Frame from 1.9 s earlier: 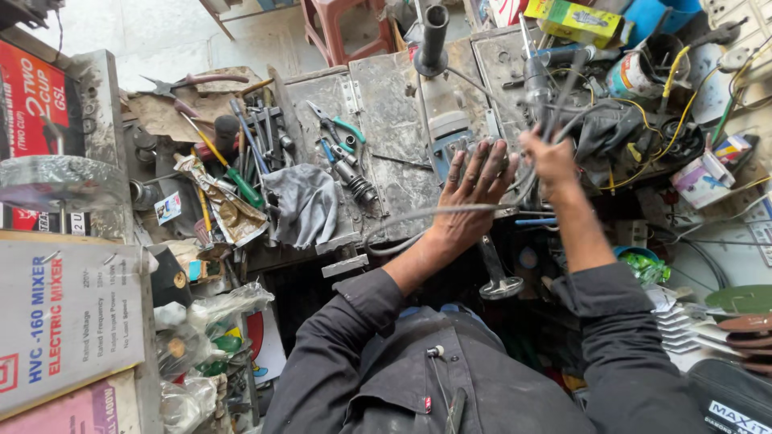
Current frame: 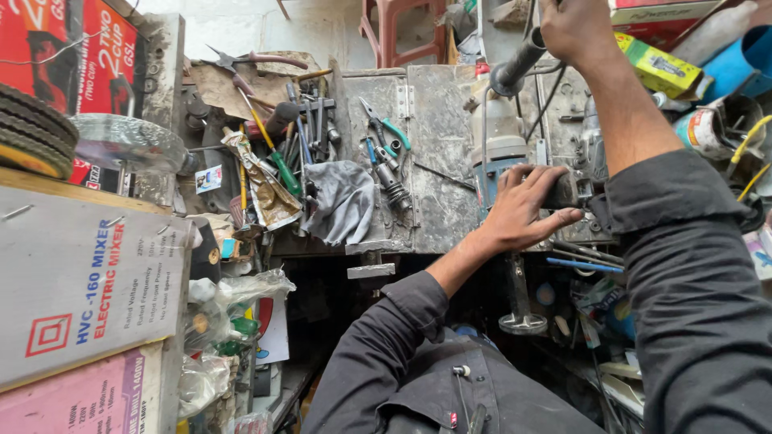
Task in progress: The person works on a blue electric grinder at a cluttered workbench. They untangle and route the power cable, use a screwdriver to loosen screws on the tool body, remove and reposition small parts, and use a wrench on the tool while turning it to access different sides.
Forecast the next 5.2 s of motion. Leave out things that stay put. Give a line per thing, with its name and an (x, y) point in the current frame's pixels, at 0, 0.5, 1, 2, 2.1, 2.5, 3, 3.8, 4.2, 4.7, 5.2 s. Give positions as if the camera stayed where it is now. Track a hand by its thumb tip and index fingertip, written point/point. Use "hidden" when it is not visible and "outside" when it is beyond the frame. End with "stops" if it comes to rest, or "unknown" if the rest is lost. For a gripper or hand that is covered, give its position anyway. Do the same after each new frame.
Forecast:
blue and grey electric power tool: (502, 157) (498, 157) (492, 154) (492, 159) (492, 159) (495, 161) (498, 162) (507, 163) (515, 166) (505, 170) (492, 168)
grey power cable: hidden hidden (490, 123) (662, 149) (665, 150) (684, 205) (589, 418) (610, 427) outside (520, 385) (468, 236)
left hand: (577, 217)/(563, 167) (572, 219)/(557, 170) (570, 214)/(558, 166) (554, 200)/(567, 197) (550, 197)/(555, 203) (544, 222)/(553, 166) (562, 221)/(560, 185) (569, 206)/(566, 185) (588, 202)/(582, 183) (538, 206)/(532, 194) (501, 210)/(490, 190)

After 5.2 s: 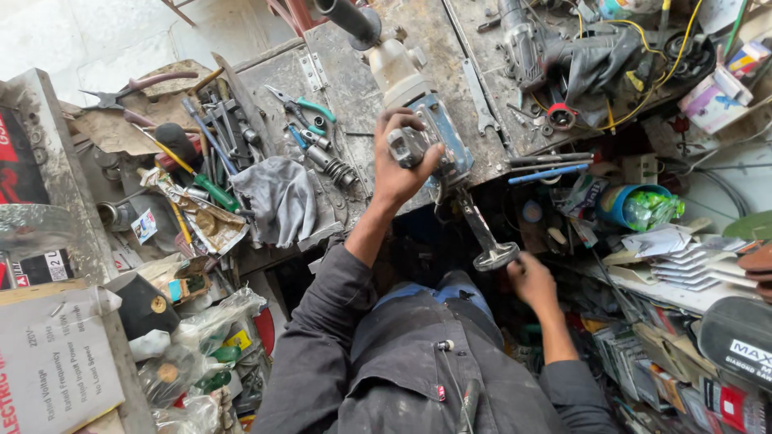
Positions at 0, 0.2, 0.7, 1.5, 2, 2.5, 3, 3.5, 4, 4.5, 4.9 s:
blue and grey electric power tool: (416, 108) (418, 101) (414, 107) (412, 80) (401, 92) (404, 82) (404, 85) (407, 82) stops
left hand: (437, 149)/(418, 133) (447, 150)/(425, 124) (415, 137)/(400, 130) (383, 99)/(383, 120) (343, 149)/(344, 164) (343, 143)/(347, 159) (357, 155)/(354, 156) (263, 101)/(265, 104) (320, 122)/(305, 124) (320, 142)/(307, 131) (317, 140)/(297, 120)
right hand: (500, 261)/(508, 250) (506, 219)/(491, 219) (469, 236)/(471, 229) (479, 197)/(486, 184) (473, 201)/(479, 182) (477, 190)/(486, 171) (475, 190)/(486, 171) (474, 187)/(491, 170) (472, 178)/(492, 149) (476, 186)/(493, 161) (474, 183)/(495, 162)

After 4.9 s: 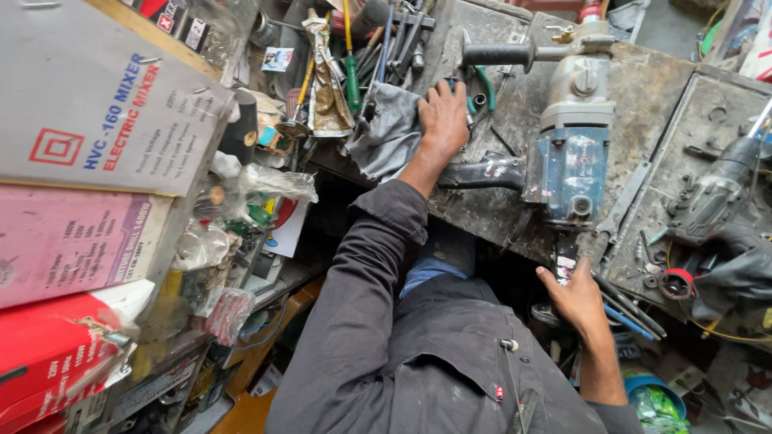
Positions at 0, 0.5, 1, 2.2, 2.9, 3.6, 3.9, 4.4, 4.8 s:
blue and grey electric power tool: (574, 137) (575, 139) (577, 147) (578, 144) (582, 142) (583, 139) (580, 135) (611, 147) (597, 138)
green-handled screwdriver with yellow shaft: (350, 58) (350, 58) (347, 63) (428, 128) (643, 200) (633, 181) (644, 198) (668, 210) (658, 205)
left hand: (455, 120)/(456, 90) (476, 98)/(457, 75) (348, 68)/(338, 59) (424, 136)/(399, 123) (643, 206)/(701, 173) (658, 204)/(707, 171) (662, 220)/(715, 195) (656, 230)/(689, 188) (630, 211)/(635, 193)
right hand: (540, 270)/(572, 269) (558, 268)/(592, 253) (570, 218)/(592, 208) (562, 212)/(587, 206) (572, 216)/(587, 207) (590, 210)/(592, 202) (598, 211)/(599, 204) (677, 205)/(697, 182) (668, 207)/(691, 181)

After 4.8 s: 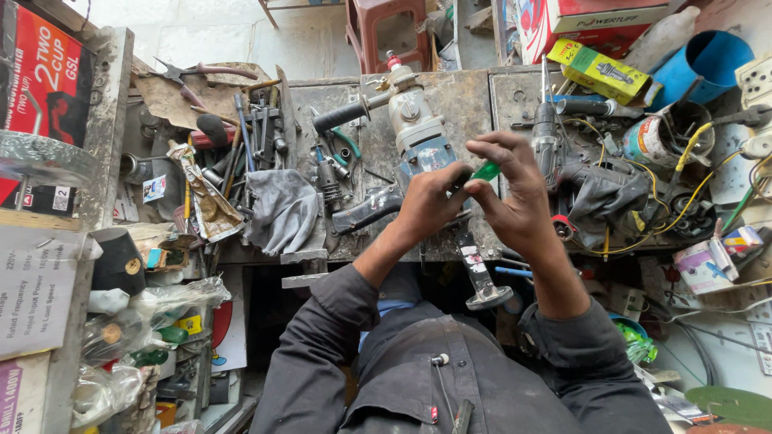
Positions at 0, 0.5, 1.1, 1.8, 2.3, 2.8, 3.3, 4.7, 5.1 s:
green-handled screwdriver with yellow shaft: (481, 175) (482, 169) (476, 172) (480, 175) (448, 167) (407, 167) (396, 186) (286, 207) (290, 202)
left hand: (475, 188)/(471, 173) (471, 194)/(463, 182) (471, 196)/(464, 179) (467, 194)/(458, 185) (463, 187)/(449, 181) (434, 178)/(427, 173) (425, 189)/(419, 188) (320, 195)/(314, 194) (323, 191)/(319, 191)
right hand: (473, 174)/(474, 150) (465, 171)/(471, 139) (472, 170)/(471, 138) (465, 180)/(475, 136) (480, 178)/(474, 159) (468, 193)/(464, 185) (454, 203)/(454, 194) (360, 171)/(360, 170) (365, 166)/(356, 162)

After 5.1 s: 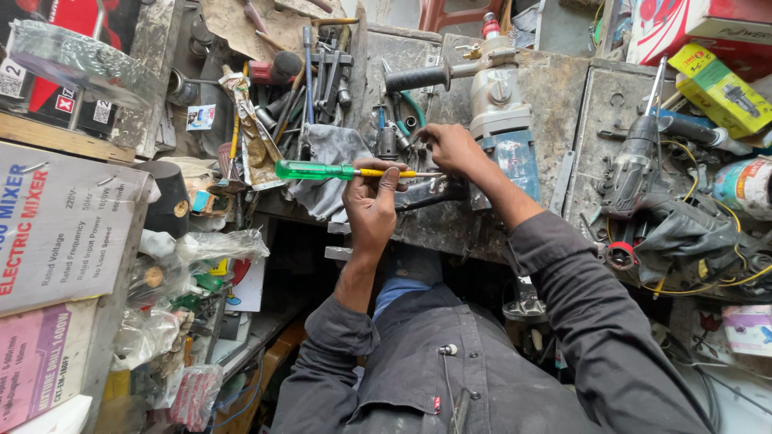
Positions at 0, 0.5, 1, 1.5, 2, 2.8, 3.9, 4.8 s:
blue and grey electric power tool: (503, 140) (503, 141) (521, 142) (546, 137) (521, 144) (533, 149) (544, 149) (544, 149)
green-handled screwdriver with yellow shaft: (356, 172) (335, 179) (309, 193) (412, 173) (447, 179) (482, 197) (566, 215) (549, 203)
left hand: (394, 168)/(389, 167) (374, 171)/(368, 169) (360, 180)/(352, 178) (441, 179)/(436, 175) (468, 184)/(465, 178) (508, 209)/(508, 202) (554, 223)/(559, 205) (547, 217)/(553, 202)
right hand: (429, 141)/(419, 133) (411, 211)/(400, 178) (448, 190)/(450, 164) (562, 166)/(587, 150) (606, 179)/(625, 161) (654, 179)/(655, 177) (572, 222)/(573, 202) (557, 220)/(565, 199)

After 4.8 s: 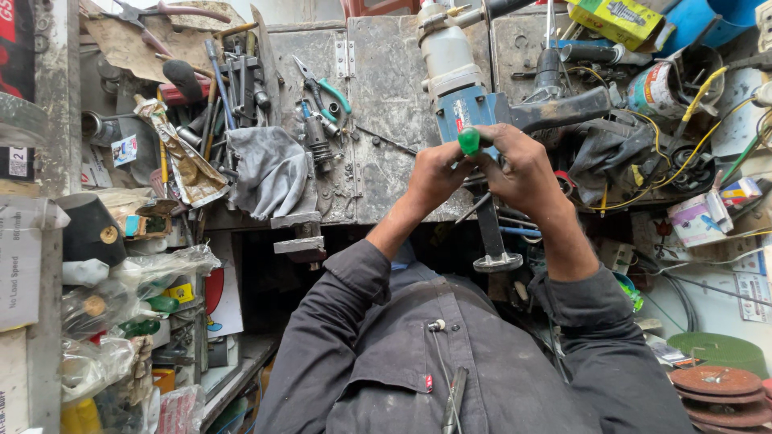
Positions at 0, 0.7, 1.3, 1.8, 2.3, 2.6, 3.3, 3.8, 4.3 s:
green-handled screwdriver with yellow shaft: (469, 145) (479, 145) (479, 146) (442, 149) (411, 145) (403, 137) (296, 100) (290, 63) (309, 64)
left hand: (476, 161)/(476, 145) (473, 161)/(470, 148) (475, 160)/(475, 139) (470, 156)/(467, 150) (450, 152)/(446, 150) (445, 143)/(442, 147) (349, 105)/(347, 111) (326, 79)/(323, 86) (336, 78)/(333, 84)
right hand: (476, 157)/(475, 135) (471, 159)/(472, 130) (474, 157)/(474, 126) (475, 161)/(476, 138) (498, 142)/(490, 141) (473, 165)/(476, 158) (426, 132)/(426, 130) (353, 135)/(356, 130) (379, 148)/(374, 138)

